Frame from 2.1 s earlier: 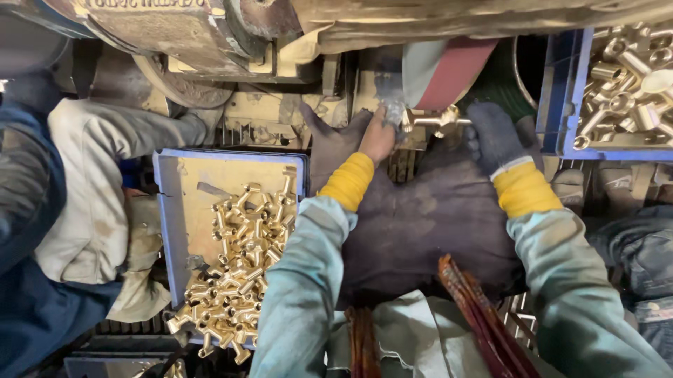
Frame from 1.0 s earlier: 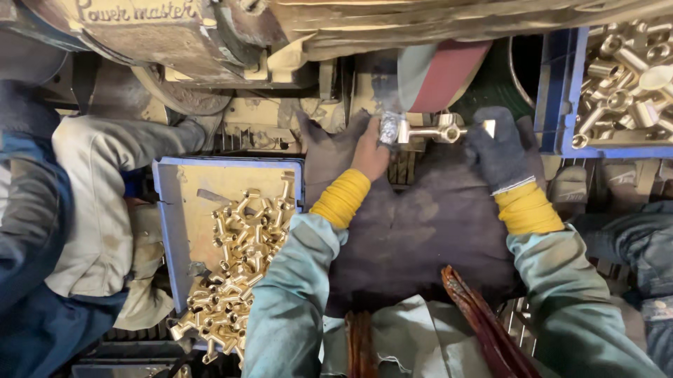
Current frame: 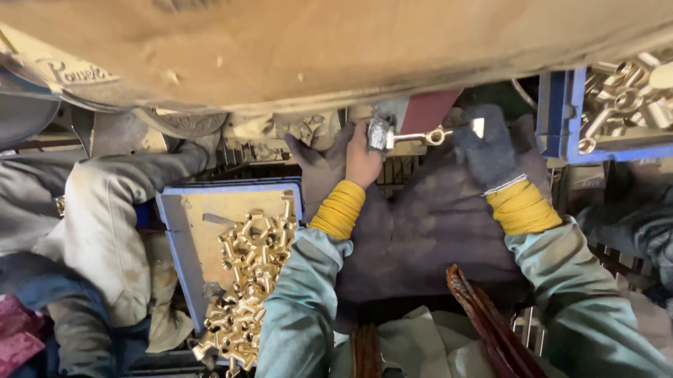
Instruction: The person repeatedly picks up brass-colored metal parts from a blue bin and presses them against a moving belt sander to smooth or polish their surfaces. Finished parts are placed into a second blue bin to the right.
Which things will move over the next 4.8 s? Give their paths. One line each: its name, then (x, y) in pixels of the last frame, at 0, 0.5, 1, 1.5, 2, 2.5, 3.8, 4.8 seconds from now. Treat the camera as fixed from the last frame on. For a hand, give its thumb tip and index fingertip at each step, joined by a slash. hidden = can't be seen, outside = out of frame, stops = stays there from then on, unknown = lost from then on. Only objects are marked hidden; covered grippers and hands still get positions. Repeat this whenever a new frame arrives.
brass faucet body: (435, 136) (433, 129) (382, 138) (380, 135) (375, 130) (381, 138) (383, 133) (438, 124)
left hand: (378, 137)/(376, 119) (370, 134)/(367, 107) (342, 139)/(344, 128) (343, 139)/(334, 118) (335, 128)/(334, 118) (343, 143)/(339, 124) (345, 137)/(341, 122) (380, 130)/(379, 107)
right hand: (458, 128)/(467, 120) (458, 128)/(466, 120) (417, 153)/(414, 138) (408, 141)/(425, 105) (400, 131)/(401, 133) (408, 147)/(423, 109) (413, 137)/(425, 110) (465, 123)/(468, 114)

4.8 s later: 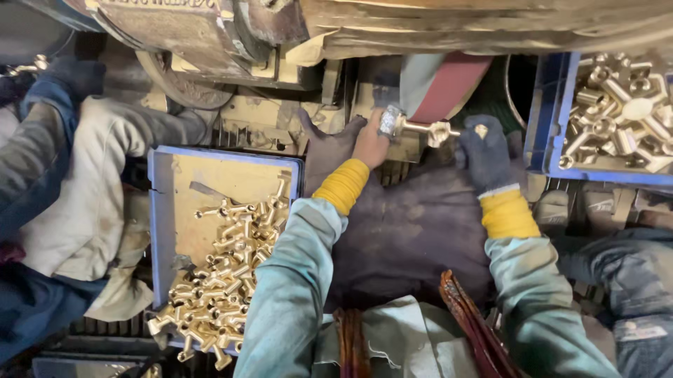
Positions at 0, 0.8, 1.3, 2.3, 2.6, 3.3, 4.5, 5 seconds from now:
brass faucet body: (439, 131) (438, 137) (442, 135) (426, 143) (434, 136) (376, 124) (374, 138) (369, 129)
left hand: (383, 130)/(386, 109) (393, 129)/(395, 115) (383, 140)/(385, 116) (381, 126)/(388, 125) (379, 132)/(381, 108) (341, 116)/(345, 115) (338, 131)/(333, 120) (332, 123)/(336, 129)
right hand: (464, 132)/(468, 125) (453, 110)/(452, 112) (464, 141)/(475, 125) (451, 124)/(453, 130) (460, 133)/(467, 128) (410, 133)/(412, 120) (410, 146)/(420, 129) (401, 134)/(399, 140)

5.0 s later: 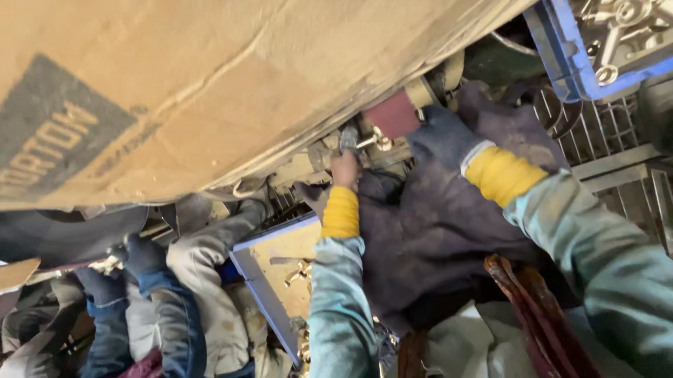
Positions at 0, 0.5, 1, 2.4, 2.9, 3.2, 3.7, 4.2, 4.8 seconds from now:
brass faucet body: (338, 246) (338, 246) (338, 246) (338, 246) (339, 228) (314, 245) (389, 226) (467, 176) (442, 108)
left hand: (350, 149)/(357, 150) (363, 158)/(350, 146) (359, 150)/(347, 137) (322, 316)/(302, 314) (350, 218)/(333, 215) (326, 230)/(311, 228) (365, 217)/(352, 199) (407, 180)/(405, 156) (400, 130)/(389, 109)
right hand: (406, 133)/(410, 138) (418, 138)/(419, 114) (417, 134)/(420, 99) unknown

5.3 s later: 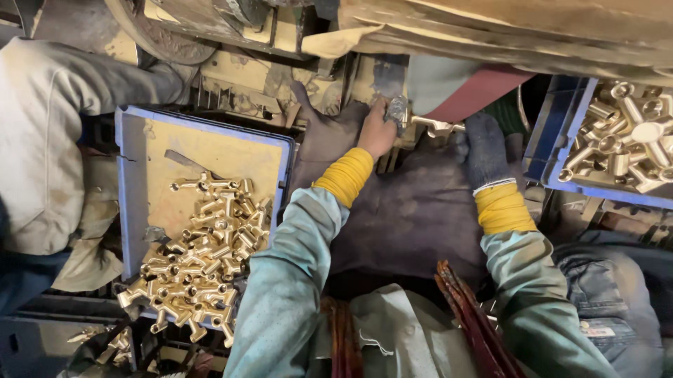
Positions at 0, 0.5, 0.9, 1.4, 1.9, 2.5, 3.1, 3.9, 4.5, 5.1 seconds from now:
brass faucet body: (439, 127) (449, 125) (449, 126) (446, 132) (421, 133) (395, 139) (380, 117) (373, 112) (379, 113) (380, 117)
left hand: (390, 117)/(392, 101) (395, 113)/(399, 97) (387, 120)/(392, 96) (389, 122)/(393, 100) (381, 112)/(386, 105) (351, 132)/(354, 113) (342, 115)/(339, 90) (330, 100)/(330, 104) (336, 103)/(337, 95) (343, 112)/(337, 101)
right hand: (472, 114)/(467, 116) (478, 117)/(470, 127) (469, 130)/(479, 119) (467, 129)/(474, 125) (459, 115)/(459, 121) (434, 163)/(442, 136) (411, 129)/(446, 103) (410, 126)/(404, 132) (411, 122)/(422, 102) (416, 124)/(421, 112)

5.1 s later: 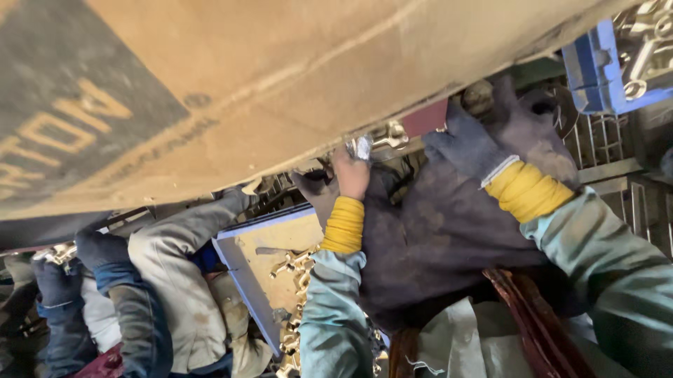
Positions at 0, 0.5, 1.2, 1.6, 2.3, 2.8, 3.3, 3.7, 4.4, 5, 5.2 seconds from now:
brass faucet body: (394, 134) (397, 136) (458, 136) (457, 115) (459, 110) (460, 113) (452, 117) (452, 124) (445, 151) (390, 136) (390, 138)
left hand: (364, 145)/(354, 139) (366, 151)/(356, 136) (393, 152)/(391, 126) (400, 135)/(391, 112) (408, 123)/(401, 105) (402, 137)/(390, 115) (398, 129)/(398, 111) (398, 132)/(393, 117) (399, 159)/(387, 139) (357, 145)/(345, 130) (359, 148)/(349, 133)
right hand: (423, 127)/(423, 112) (430, 138)/(434, 115) (491, 127)/(487, 128) (484, 109)/(484, 99) (461, 81)/(458, 83) (487, 115)/(493, 87) (470, 93)/(477, 101) (474, 102)/(480, 95) (480, 146)/(480, 115) (424, 129)/(438, 92) (419, 133)/(434, 96)

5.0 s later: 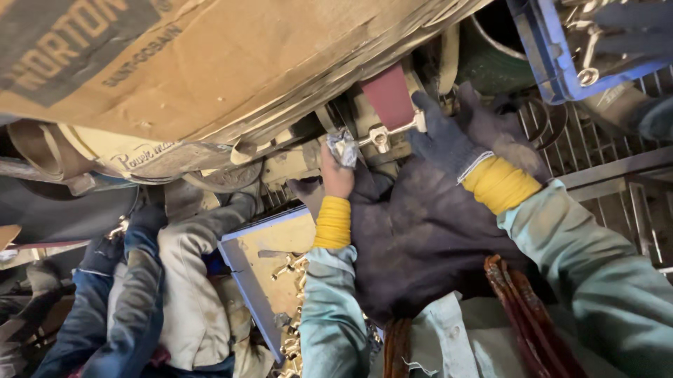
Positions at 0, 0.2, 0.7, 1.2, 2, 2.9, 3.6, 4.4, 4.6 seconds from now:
brass faucet body: (380, 138) (380, 140) (378, 136) (383, 138) (387, 138) (453, 215) (435, 132) (440, 112) (435, 114)
left hand: (350, 149)/(339, 135) (353, 152)/(343, 138) (346, 145)/(352, 145) (357, 153)/(348, 141) (354, 148)/(352, 146) (418, 201)/(398, 169) (377, 152)/(377, 131) (388, 134)/(378, 117) (388, 127)/(375, 115)
right hand: (409, 129)/(421, 95) (405, 133)/(418, 99) (398, 128)/(399, 125) (410, 139)/(413, 101) (409, 126)/(412, 117) (453, 201)/(437, 182) (463, 128)/(458, 119) (455, 100)/(457, 90) (448, 93)/(449, 93)

